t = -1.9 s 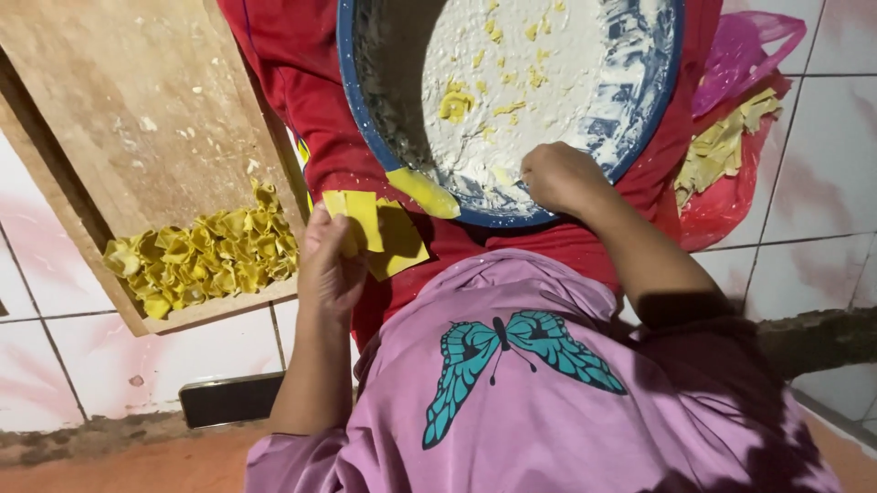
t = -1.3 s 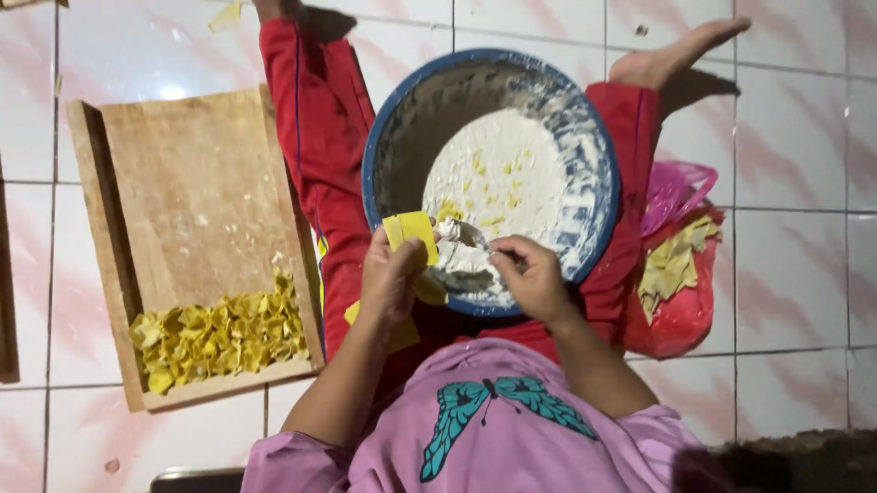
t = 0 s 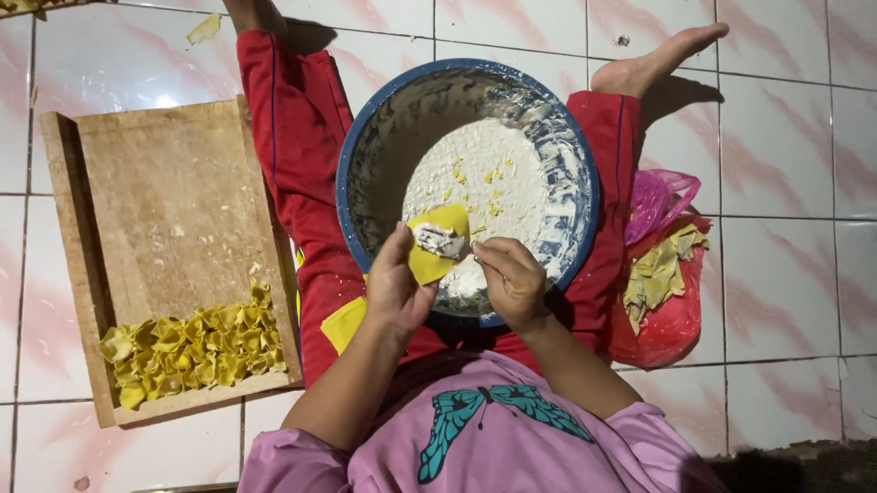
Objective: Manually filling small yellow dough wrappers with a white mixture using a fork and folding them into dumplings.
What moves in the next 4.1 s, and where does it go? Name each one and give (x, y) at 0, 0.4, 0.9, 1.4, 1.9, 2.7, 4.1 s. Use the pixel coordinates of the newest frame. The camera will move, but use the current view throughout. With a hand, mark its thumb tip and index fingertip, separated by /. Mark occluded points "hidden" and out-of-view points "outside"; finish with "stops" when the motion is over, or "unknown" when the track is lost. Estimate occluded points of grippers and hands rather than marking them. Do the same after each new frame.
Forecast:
metal fork: (463, 246) (482, 244) (469, 241) (465, 249) (447, 268) (463, 271) (445, 254)
yellow dough wrapper: (438, 241) (373, 237) (383, 244) (399, 250) (421, 266) (433, 275) (376, 287)
left hand: (406, 223)/(428, 219) (331, 226)/(360, 205) (345, 235)/(372, 216) (365, 235)/(388, 226) (410, 239)/(439, 251) (433, 275)/(437, 259) (381, 292)/(372, 277)
right hand: (477, 254)/(472, 248) (504, 250)/(502, 260) (479, 255)/(471, 252) (469, 266)/(467, 250) (432, 270)/(433, 257) (438, 272)/(438, 272) (438, 277)/(436, 263)

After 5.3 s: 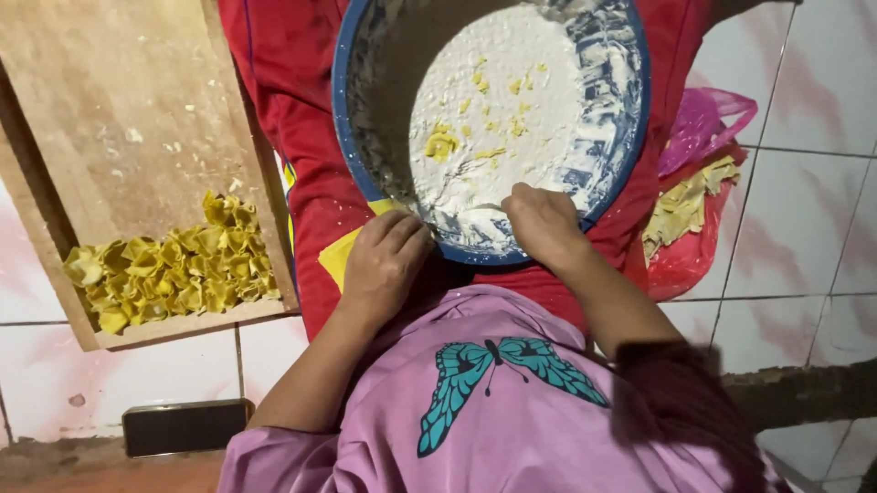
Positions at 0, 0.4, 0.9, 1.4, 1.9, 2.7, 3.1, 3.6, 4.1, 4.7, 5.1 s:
metal fork: (499, 207) (504, 213) (490, 207) (475, 193) (458, 212) (462, 217) (489, 190) (475, 208) (461, 199) (480, 190) (492, 199)
yellow dough wrapper: (388, 208) (382, 216) (402, 190) (389, 182) (434, 199) (440, 222) (445, 210) (449, 206) (348, 212) (215, 215) hidden
yellow dough wrapper: (343, 256) (343, 256) (343, 256) (343, 256) (343, 256) (343, 256) (343, 256) (343, 256) (343, 256) (343, 256) (364, 256)
left hand: (432, 235)/(427, 232) (360, 198)/(366, 211) (380, 182)/(388, 180) (351, 171)/(379, 161) (423, 180)/(446, 212) (439, 222)/(437, 195) (433, 213)/(436, 193) (443, 222)/(442, 195) (334, 221)/(329, 210) (211, 205)/(195, 200) (385, 290)/(387, 283)
right hand: (520, 208)/(516, 212) (519, 215)/(519, 224) (508, 217)/(499, 216) (492, 211)/(482, 201) (441, 207)/(444, 203) (448, 210)/(444, 212) (475, 204)/(471, 209) (454, 216)/(456, 211) (442, 216)/(440, 203) (486, 206)/(482, 197) (507, 207)/(502, 210)

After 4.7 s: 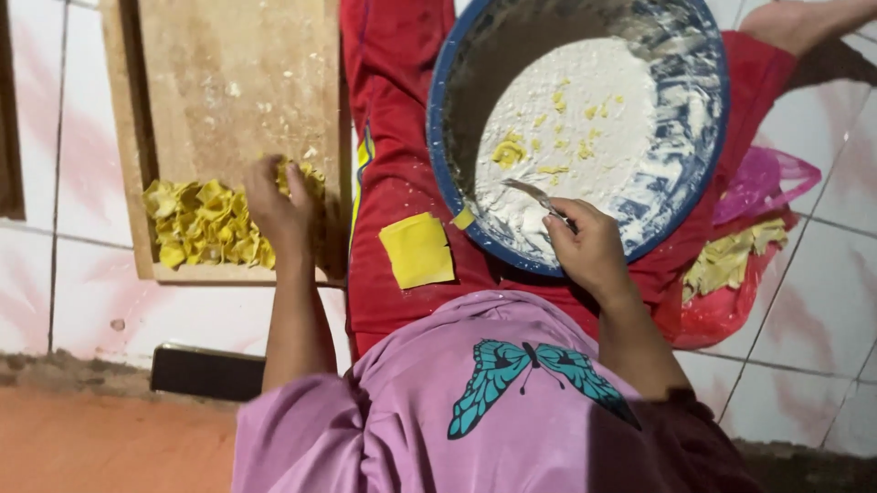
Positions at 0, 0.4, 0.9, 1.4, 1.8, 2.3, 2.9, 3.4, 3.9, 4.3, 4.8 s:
metal fork: (544, 201) (545, 215) (538, 232) (528, 202) (536, 204) (523, 223) (546, 210) (562, 205) (557, 200) (513, 204) (550, 197)
yellow dough wrapper: (417, 249) (437, 236) (443, 226) (503, 189) (484, 180) (536, 208) (529, 215) (540, 215) (557, 215) (524, 212) (256, 164)
left hand: (290, 166)/(279, 159) (434, 278)/(437, 272) (384, 236)/(388, 235) (459, 180)/(471, 176) (431, 170)/(449, 163) (492, 195)/(506, 224) (479, 215)/(497, 202) (501, 216)/(501, 196) (516, 223)/(518, 201) (501, 229)/(505, 203) (266, 162)/(259, 163)
right hand: (548, 217)/(544, 208) (559, 225)/(553, 227) (558, 236)/(552, 246) (542, 222)/(535, 211) (552, 224)/(546, 215) (512, 215)/(514, 208) (528, 207)/(529, 208) (547, 204)/(547, 198) (519, 227)/(528, 213) (513, 212)/(510, 209) (533, 214)/(531, 203)

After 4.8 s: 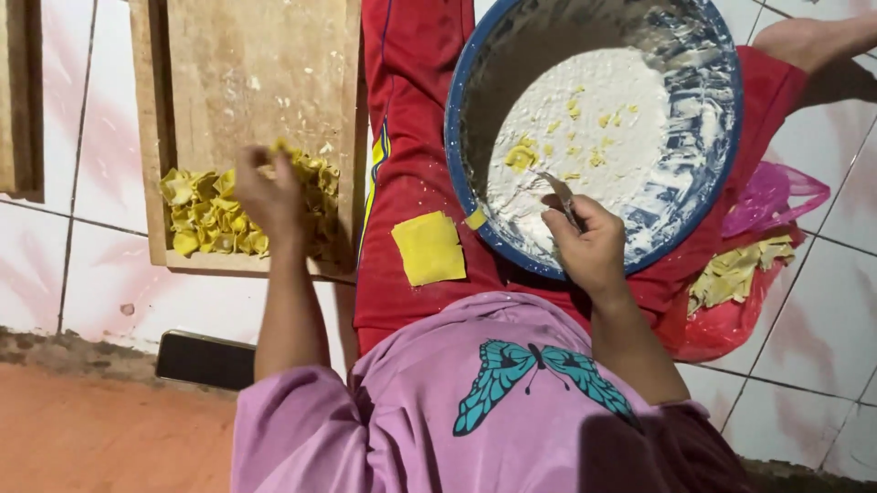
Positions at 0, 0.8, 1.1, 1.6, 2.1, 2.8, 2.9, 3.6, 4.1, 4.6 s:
metal fork: (565, 199) (551, 210) (549, 224) (537, 226) (523, 212) (533, 225) (539, 229) (530, 232) (589, 199) (544, 206)
yellow dough wrapper: (429, 248) (445, 230) (450, 232) (423, 201) (492, 189) (541, 201) (534, 209) (532, 210) (557, 217) (549, 215)
left hand: (284, 153)/(278, 154) (448, 269)/(451, 264) (445, 257)/(444, 256) (367, 197)/(386, 218) (449, 178)/(470, 170) (497, 193)/(508, 227) (493, 195)/(511, 225) (508, 216)/(510, 194) (516, 224)/(515, 206) (520, 227)/(525, 205)
right hand: (547, 214)/(545, 204) (568, 221)/(558, 222) (566, 235)/(560, 243) (551, 231)/(541, 230) (535, 225)/(529, 212) (523, 210)/(522, 205) (517, 221)/(522, 206) (526, 213)/(521, 211) (557, 206)/(556, 204) (530, 208)/(540, 207)

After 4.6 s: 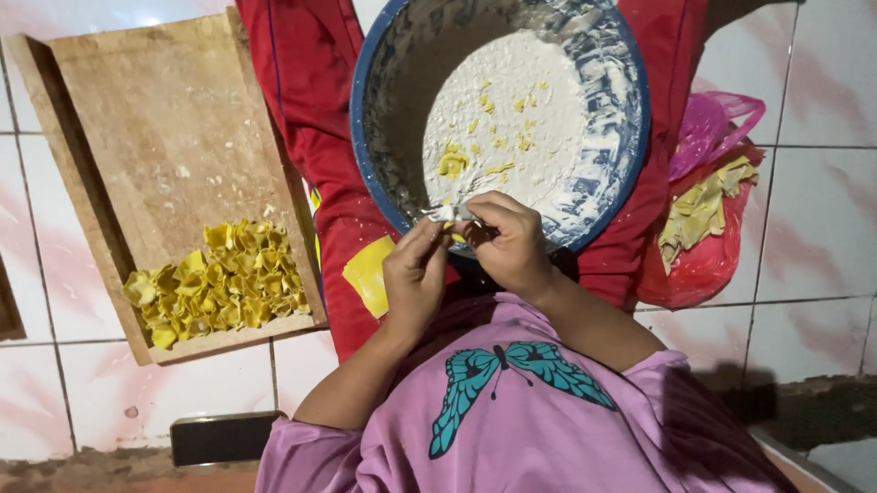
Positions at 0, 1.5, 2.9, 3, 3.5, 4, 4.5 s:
metal fork: (463, 214) (488, 204) (465, 226) (449, 218) (478, 216) (459, 239) (457, 247)
yellow dough wrapper: (451, 229) (198, 253) hidden hidden hidden hidden hidden
yellow dough wrapper: (369, 273) (369, 273) (382, 221) (406, 220) (390, 213) (430, 226) (419, 262)
left hand: (451, 239)/(446, 217) (214, 257)/(199, 259) (370, 220)/(373, 208) (383, 219)/(395, 208) (363, 210)/(380, 202) (402, 220)/(425, 237) (411, 216)/(450, 215)
right hand: (450, 220)/(460, 215) (493, 215)/(492, 204) (486, 238)/(476, 229) (467, 233)/(457, 225) (495, 225)/(487, 222) (449, 231)/(449, 227) (445, 243)/(445, 239)

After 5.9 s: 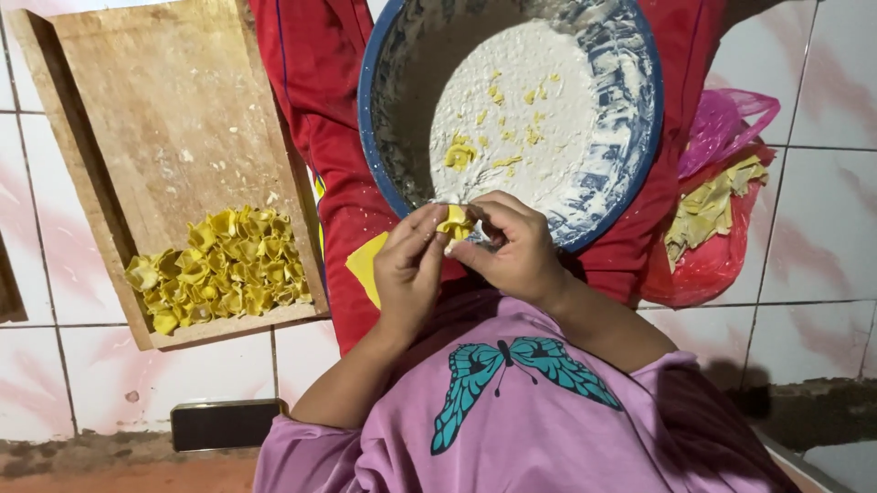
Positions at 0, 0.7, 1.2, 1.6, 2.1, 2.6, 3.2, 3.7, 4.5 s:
metal fork: (477, 219) (454, 208) (497, 208) (493, 209) (502, 211) (510, 211) (533, 225) (478, 197) (475, 218)
yellow dough wrapper: (456, 223) (396, 236) (152, 253) (173, 230) hidden hidden hidden hidden hidden
yellow dough wrapper: (367, 266) (367, 266) (367, 266) (367, 266) (367, 266) (366, 254) (309, 238) (421, 201) (415, 207)
left hand: (446, 234)/(443, 208) (400, 240)/(394, 228) (156, 250)/(149, 254) (175, 235)/(168, 239) (358, 263)/(354, 261) (377, 272)/(382, 268) (285, 235)/(310, 241) (405, 186)/(431, 184) (388, 187)/(417, 175)
right hand: (446, 242)/(457, 216) (457, 231)/(456, 223) (496, 222)/(500, 218) (495, 226)/(498, 223) (523, 222)/(515, 215) (533, 213)/(532, 222) (540, 223)/(536, 227) (494, 219)/(485, 207) (503, 227)/(492, 227)

